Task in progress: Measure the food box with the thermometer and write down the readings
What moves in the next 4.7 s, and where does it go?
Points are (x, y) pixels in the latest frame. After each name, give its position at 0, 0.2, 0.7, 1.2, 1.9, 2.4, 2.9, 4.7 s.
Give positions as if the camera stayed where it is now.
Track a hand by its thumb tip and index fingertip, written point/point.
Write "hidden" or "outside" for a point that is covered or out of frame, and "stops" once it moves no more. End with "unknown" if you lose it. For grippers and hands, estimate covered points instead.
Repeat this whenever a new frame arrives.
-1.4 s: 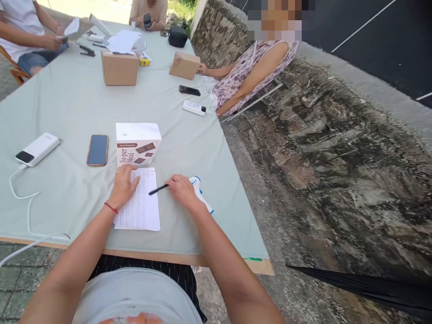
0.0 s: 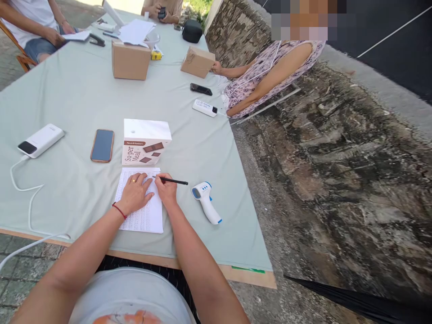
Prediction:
white and blue infrared thermometer: (207, 201) (207, 201) (207, 201) (207, 201) (207, 201) (207, 201) (207, 201) (191, 189)
black pen: (171, 180) (170, 180) (172, 181) (170, 180) (171, 180) (170, 180) (172, 180) (168, 189)
left hand: (151, 192)/(151, 181) (151, 192)/(151, 181) (151, 192)/(151, 180) (151, 192)/(151, 181) (151, 193)/(151, 180) (151, 192)/(151, 180) (151, 192)/(151, 180) (130, 160)/(128, 155)
right hand: (158, 177)/(156, 178) (157, 177)/(156, 178) (158, 177)/(157, 178) (158, 177)/(157, 178) (159, 177)/(158, 178) (159, 178)/(157, 179) (160, 178)/(159, 178) (184, 192)/(186, 189)

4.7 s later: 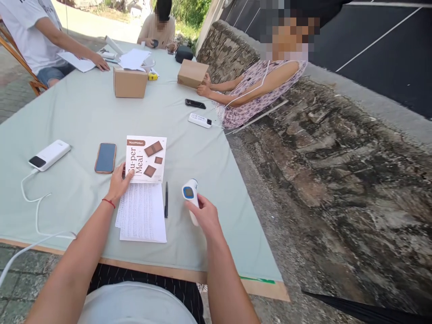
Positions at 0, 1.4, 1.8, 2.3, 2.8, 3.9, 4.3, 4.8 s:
white and blue infrared thermometer: (192, 197) (150, 187) (168, 195) (185, 199) (202, 200) (208, 210) stops
black pen: (167, 200) (167, 200) (167, 200) (167, 200) (167, 200) (188, 189) (191, 184) (181, 183)
right hand: (185, 200)/(188, 198) (144, 185)/(146, 192) (158, 194)/(161, 198) (173, 200)/(169, 196) (197, 205)/(205, 200) (176, 185)/(174, 184) (174, 178)/(175, 184) (164, 183)/(165, 185)

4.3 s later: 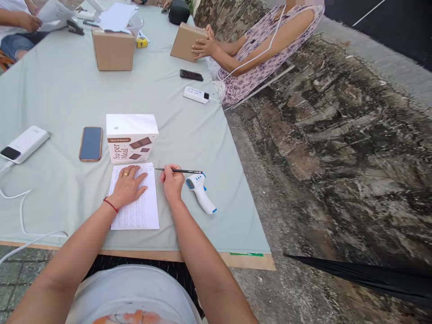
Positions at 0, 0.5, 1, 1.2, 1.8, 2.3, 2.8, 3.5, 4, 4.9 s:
black pen: (180, 170) (169, 169) (163, 177) (161, 177) (160, 177) (159, 177) (159, 177) (158, 177) (159, 177) (155, 184)
left hand: (146, 186)/(147, 175) (145, 186)/(146, 177) (144, 186)/(145, 178) (144, 186)/(145, 177) (144, 187)/(145, 177) (144, 186)/(146, 178) (144, 187)/(145, 178) (144, 187)/(145, 179) (144, 187)/(146, 178) (119, 164)/(113, 168)
right hand: (165, 163)/(166, 169) (155, 169)/(157, 170) (152, 175)/(152, 175) (151, 175)/(151, 175) (151, 175)/(150, 176) (151, 175)/(151, 176) (151, 176)/(151, 176) (152, 175)/(152, 176) (154, 174)/(154, 175) (163, 174)/(156, 168)

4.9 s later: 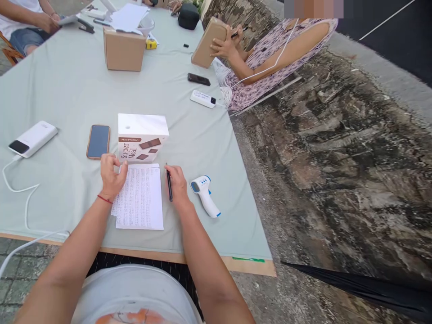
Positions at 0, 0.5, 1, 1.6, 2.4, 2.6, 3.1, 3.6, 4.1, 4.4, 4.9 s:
white and blue infrared thermometer: (205, 195) (198, 190) (195, 184) (147, 174) (150, 174) (150, 173) (174, 175) (195, 185) (197, 183) (197, 183) (201, 190)
black pen: (169, 184) (170, 196) (170, 196) (170, 196) (170, 196) (170, 196) (170, 196) (170, 196) (170, 196) (170, 196) (172, 200)
right hand: (168, 175)/(161, 168) (187, 187)/(191, 175) (188, 186)/(191, 184) (142, 172)/(142, 178) (144, 171)/(144, 178) (143, 171)/(142, 176) (163, 176)/(159, 179) (178, 187)/(171, 184) (191, 188)/(198, 183) (187, 184)/(191, 179) (171, 186)/(168, 179)

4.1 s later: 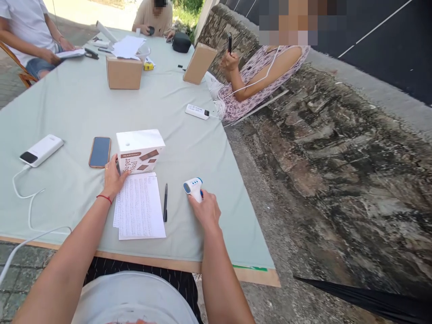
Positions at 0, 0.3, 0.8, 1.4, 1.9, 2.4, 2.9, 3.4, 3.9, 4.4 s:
black pen: (165, 202) (165, 202) (165, 202) (170, 191) (172, 183) (167, 186) stops
left hand: (129, 171)/(119, 155) (124, 170)/(117, 155) (121, 171)/(116, 174) (140, 195)/(140, 182) (146, 200)/(145, 186) stops
right hand: (190, 195)/(197, 191) (185, 191)/(190, 186) (170, 193)/(167, 187) (164, 184)/(158, 183) (158, 184)/(159, 185) stops

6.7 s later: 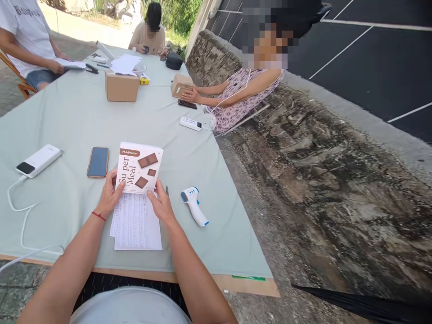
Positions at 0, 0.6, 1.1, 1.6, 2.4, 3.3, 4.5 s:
white and blue infrared thermometer: (194, 205) (178, 187) (151, 175) (150, 176) (203, 194) (194, 206) (194, 206)
black pen: (167, 193) (167, 193) (167, 193) (167, 193) (167, 193) (167, 193) (173, 200)
left hand: (124, 183)/(119, 170) (126, 183)/(122, 168) (126, 183)/(125, 167) (126, 183)/(125, 168) (126, 182)/(120, 165) (121, 177)/(115, 165) (149, 208)/(147, 197)
right hand: (149, 190)/(150, 176) (173, 194)/(172, 197) (145, 177)/(146, 179) (143, 179)/(145, 181) (189, 202)/(187, 198) (167, 202)/(169, 194) (163, 192)/(158, 190)

